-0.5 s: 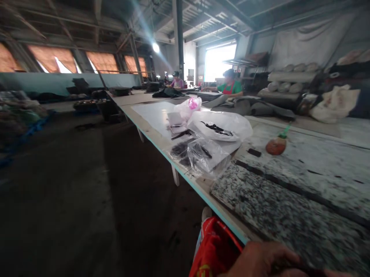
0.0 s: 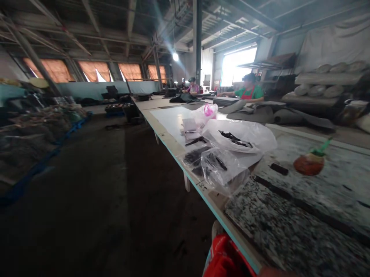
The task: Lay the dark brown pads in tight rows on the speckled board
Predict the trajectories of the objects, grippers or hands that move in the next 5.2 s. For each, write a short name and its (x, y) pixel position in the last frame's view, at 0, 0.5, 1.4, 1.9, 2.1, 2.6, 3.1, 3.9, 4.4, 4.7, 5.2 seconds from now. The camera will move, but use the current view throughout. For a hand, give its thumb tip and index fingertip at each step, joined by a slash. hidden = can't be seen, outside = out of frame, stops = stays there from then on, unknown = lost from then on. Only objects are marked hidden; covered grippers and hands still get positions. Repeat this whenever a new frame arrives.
stack of dark brown pads: hidden outside (246, 198) (231, 190) (231, 191) (232, 191) (254, 196) (281, 207) (265, 196) stops
dark brown pad: hidden hidden (302, 204) (262, 186) (260, 186) (260, 183) stops
dark brown pad: hidden hidden hidden hidden hidden hidden hidden hidden (304, 212) (297, 206) (282, 195)

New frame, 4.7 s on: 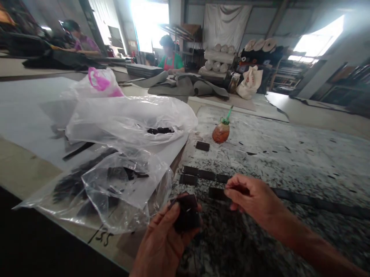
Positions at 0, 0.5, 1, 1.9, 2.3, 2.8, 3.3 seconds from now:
stack of dark brown pads: (187, 213) (188, 215) (194, 222) (197, 224) (217, 229) (227, 240) (245, 249)
dark brown pad: (219, 194) (206, 183) stops
dark brown pad: hidden hidden (194, 205) (227, 188) stops
left hand: (183, 204)/(186, 198) (188, 206)/(187, 199) (193, 209)/(195, 200) (192, 209)/(196, 196) (202, 202)/(219, 201) (212, 203)/(237, 210) (240, 228)/(246, 232)
right hand: (226, 192)/(227, 196) (214, 181)/(213, 185) (202, 201)/(198, 201) (237, 193)/(231, 197) (233, 204)/(226, 196) (232, 231)/(222, 228) (272, 254)/(271, 268)

